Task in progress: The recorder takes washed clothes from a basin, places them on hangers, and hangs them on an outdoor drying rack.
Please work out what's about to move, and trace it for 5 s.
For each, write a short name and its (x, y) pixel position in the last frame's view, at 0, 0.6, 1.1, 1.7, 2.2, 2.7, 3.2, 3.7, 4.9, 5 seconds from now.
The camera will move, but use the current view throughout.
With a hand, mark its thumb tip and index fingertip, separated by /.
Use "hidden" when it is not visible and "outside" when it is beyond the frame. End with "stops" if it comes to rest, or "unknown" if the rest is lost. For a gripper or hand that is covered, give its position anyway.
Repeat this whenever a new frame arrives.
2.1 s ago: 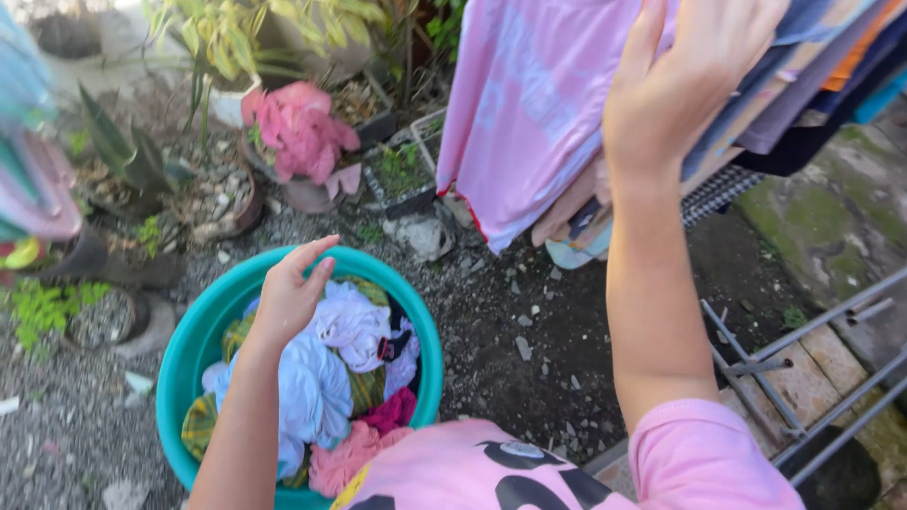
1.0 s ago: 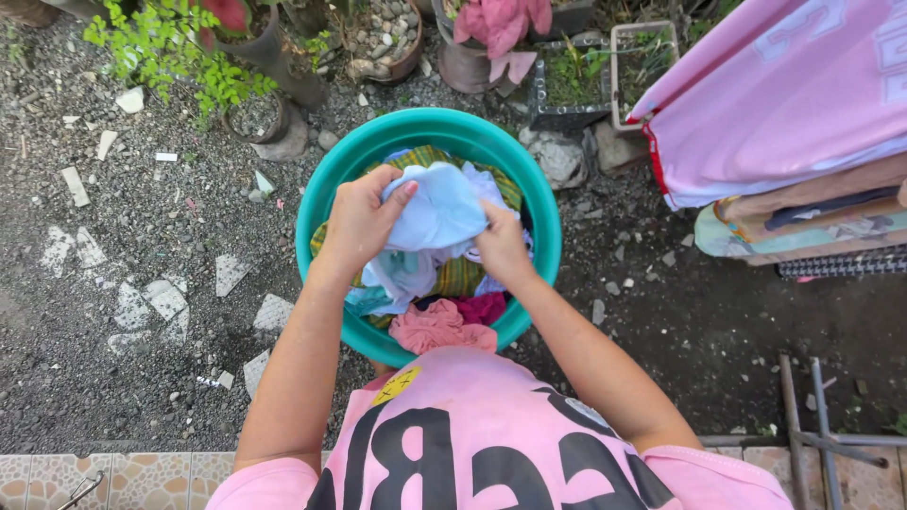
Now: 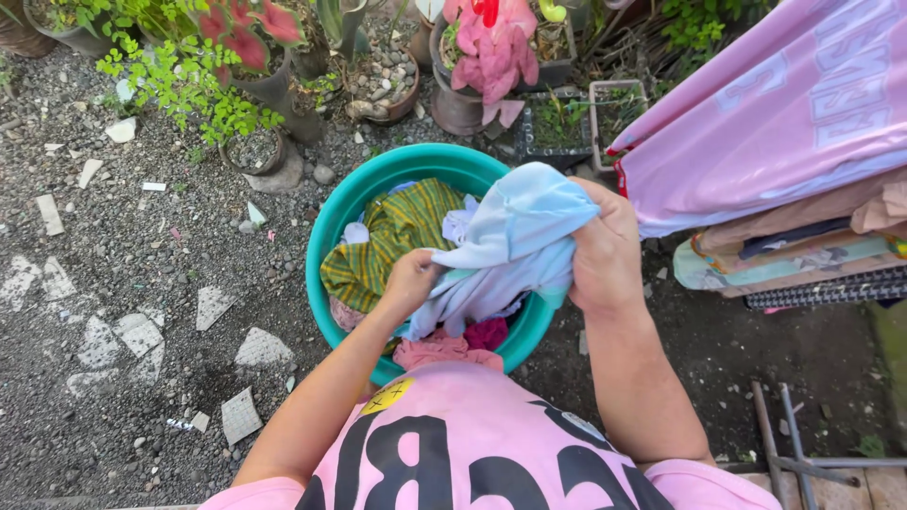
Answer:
light blue T-shirt with teal trim: (507, 248) (441, 285) (457, 265) (482, 237) (503, 196) (454, 207) (469, 259) (455, 230) stops
left hand: (442, 260)/(447, 253) (447, 216)/(446, 236) (400, 234)/(390, 204) (368, 120)/(369, 107) (382, 135)/(400, 115) (345, 149)/(374, 132) (453, 196)/(458, 194) (410, 165)/(417, 142) (450, 214)/(481, 171) (450, 206)/(476, 160)
right hand: (560, 192)/(540, 191) (457, 262)/(456, 225) (506, 217)/(504, 209) (620, 154)/(599, 139) (629, 109)/(636, 118) (643, 91)/(644, 56) outside unknown

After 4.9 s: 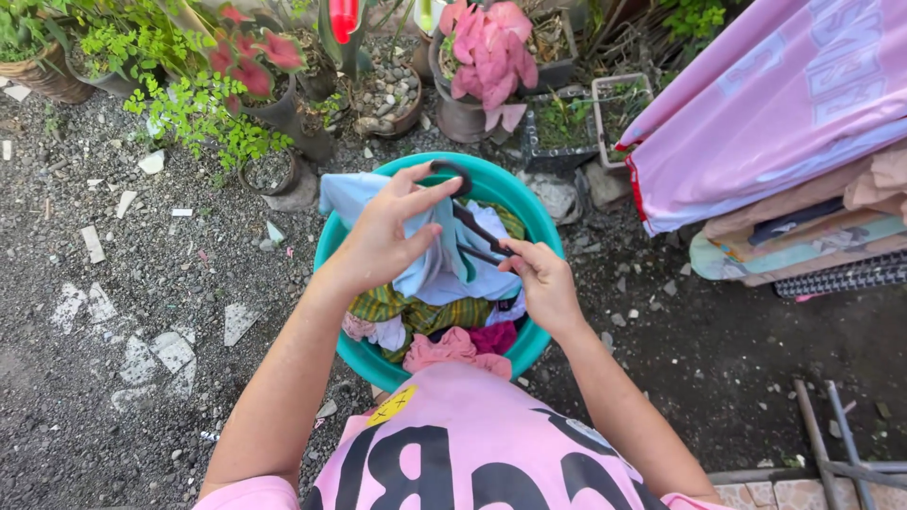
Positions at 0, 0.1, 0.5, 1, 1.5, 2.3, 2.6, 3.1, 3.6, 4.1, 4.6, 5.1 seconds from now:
light blue T-shirt with teal trim: (432, 255) (429, 249) (421, 246) (402, 244) (437, 238) (471, 209) (489, 203) (519, 213) (554, 168) (633, 148) (720, 62) (711, 72)
black plastic hanger: (465, 215) (464, 216) (462, 222) (412, 200) (467, 197) (583, 106) (632, 104) (686, 97) (826, 44) outside outside outside
left hand: (431, 230)/(458, 186) (429, 222)/(451, 175) (431, 218)/(424, 201) (373, 201)/(373, 194) (424, 201)/(423, 186) (389, 148)/(368, 134) (405, 122)/(376, 123) (450, 235)/(439, 200) (440, 189)/(447, 184) (494, 202)/(497, 203) (587, 192)/(590, 179) (680, 177)/(685, 145)
right hand: (514, 259)/(501, 244) (513, 258)/(502, 244) (500, 249)/(483, 239) (544, 213)/(536, 217) (500, 219)/(526, 187) (645, 127)/(668, 110) (688, 126)/(710, 111) (733, 145)/(755, 138) (883, 129)/outside outside outside outside

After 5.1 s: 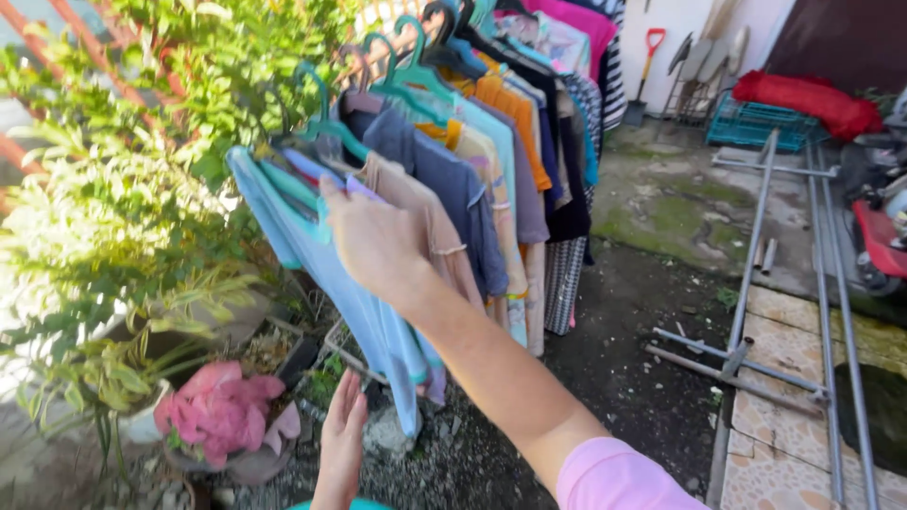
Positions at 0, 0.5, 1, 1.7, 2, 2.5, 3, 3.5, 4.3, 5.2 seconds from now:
light blue T-shirt with teal trim: (347, 290) (367, 279) (437, 314) stops
left hand: (361, 397)/(348, 371) (429, 354)/(405, 322) outside/(326, 499) outside outside outside outside outside outside outside
right hand: (330, 216)/(327, 178) (355, 237)/(356, 195) (403, 435)/(397, 429) outside outside outside outside outside outside outside

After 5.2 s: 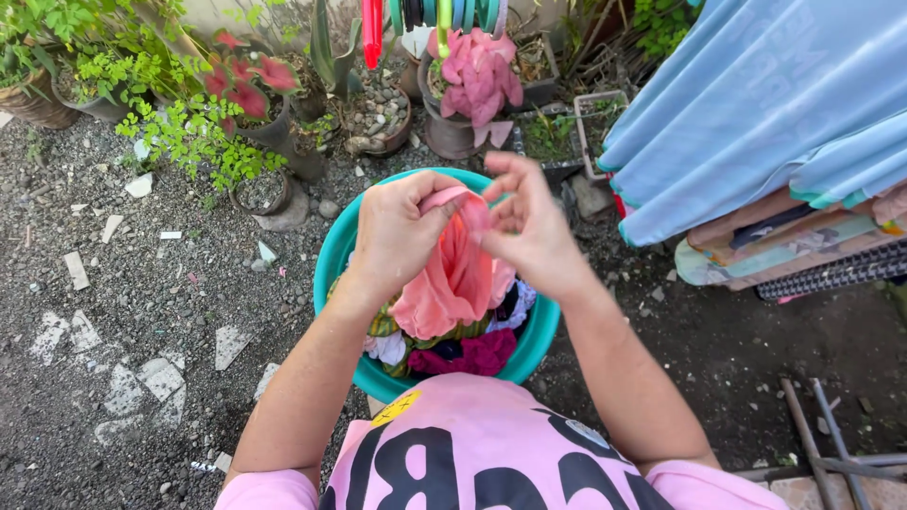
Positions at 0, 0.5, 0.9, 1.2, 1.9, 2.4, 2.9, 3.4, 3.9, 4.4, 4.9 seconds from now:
coral pink shirt: (451, 276) (446, 238) (436, 231) (458, 245) (451, 239) (435, 260) (418, 255) (409, 241) (400, 255) (412, 262) (413, 243)
red plastic hanger: (371, 31) (371, 31) (371, 31) (371, 31) (371, 31) (371, 31) outside (425, 64) (447, 164) (439, 199) (421, 197)
left hand: (463, 203)/(465, 186) (363, 143)/(358, 148) (336, 175)/(350, 172) (367, 218)/(392, 193) (403, 193)/(406, 136) (421, 192)/(416, 141) (405, 191)/(396, 136) (370, 179)/(366, 117) (323, 172)/(337, 134) (350, 182)/(364, 144) (392, 220)/(402, 180)
right hand: (469, 240)/(483, 174) (519, 180)/(530, 148) (540, 128)/(556, 107) (534, 178)/(523, 180) outside outside outside outside (575, 243)/(587, 229) (544, 264)/(549, 253) (480, 264)/(478, 268)

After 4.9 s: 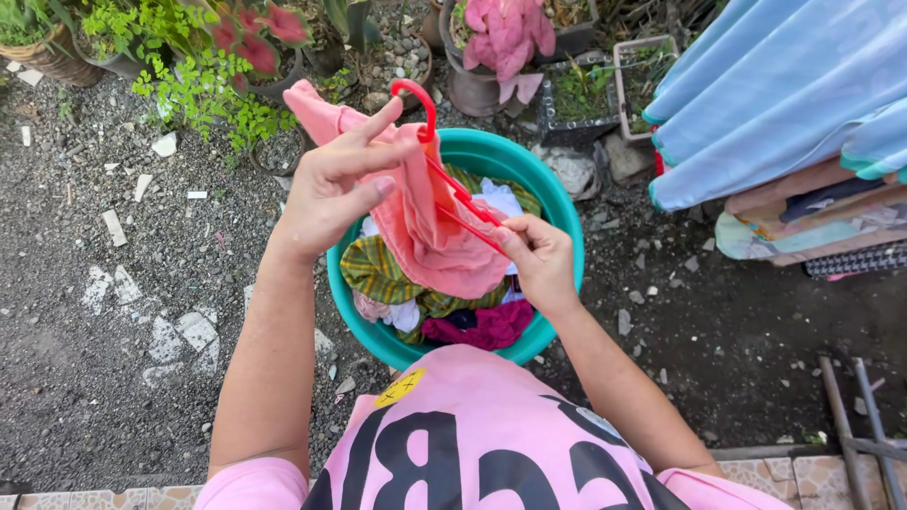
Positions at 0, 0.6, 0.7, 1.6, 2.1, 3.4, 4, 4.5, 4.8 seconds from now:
coral pink shirt: (422, 213) (425, 225) (425, 232) (431, 222) (458, 202) (501, 204) (557, 192) (676, 187) (873, 65)
red plastic hanger: (432, 159) (436, 187) (425, 184) (425, 170) (459, 147) (656, 90) (813, 47) outside outside
left hand: (398, 186)/(409, 141) (410, 186)/(398, 167) (400, 185)/(388, 167) (392, 180)/(396, 165) (360, 125)/(367, 116) (358, 153)/(323, 147) (430, 161)/(402, 112) (448, 147)/(445, 132) (468, 113)/(474, 112)
right hand: (496, 233)/(495, 237) (450, 237)/(449, 204) (466, 229)/(468, 208) (523, 162)/(519, 150) (530, 175)/(542, 159) (697, 91)/(700, 84) (857, 117)/(863, 99) outside outside

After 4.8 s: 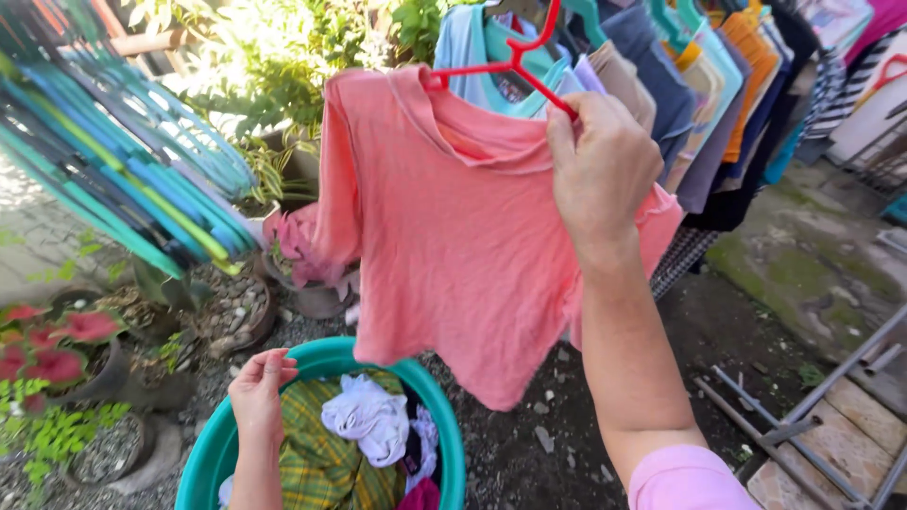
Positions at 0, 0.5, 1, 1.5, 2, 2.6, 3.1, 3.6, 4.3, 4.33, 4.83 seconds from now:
coral pink shirt: (468, 241) (467, 149) (490, 173) (499, 227) (484, 288) stops
red plastic hanger: (513, 67) outside (491, 22) hidden hidden hidden hidden hidden hidden hidden hidden
magenta garment: (421, 496) (421, 496) (421, 496) (421, 496) (421, 496) outside (346, 505) (261, 492) (279, 477) (277, 478) (240, 455)
left hand: (276, 354)/(282, 350) (333, 345)/(341, 340) (367, 344)/(373, 340) (359, 405)/(362, 399) (335, 496)/(330, 487) outside outside/(313, 494) (151, 505)/outside outside/(176, 501) outside (132, 507)/(147, 468)
right hand: (551, 108)/(561, 110) (500, 31)/(517, 38) (539, 126)/(554, 75) (509, 300)/(519, 283) (430, 467)/(424, 467) outside (326, 488)/(327, 479) (345, 424)/(335, 403) (328, 396)/(317, 399) (334, 397)/(322, 399) (317, 395)/(289, 399)

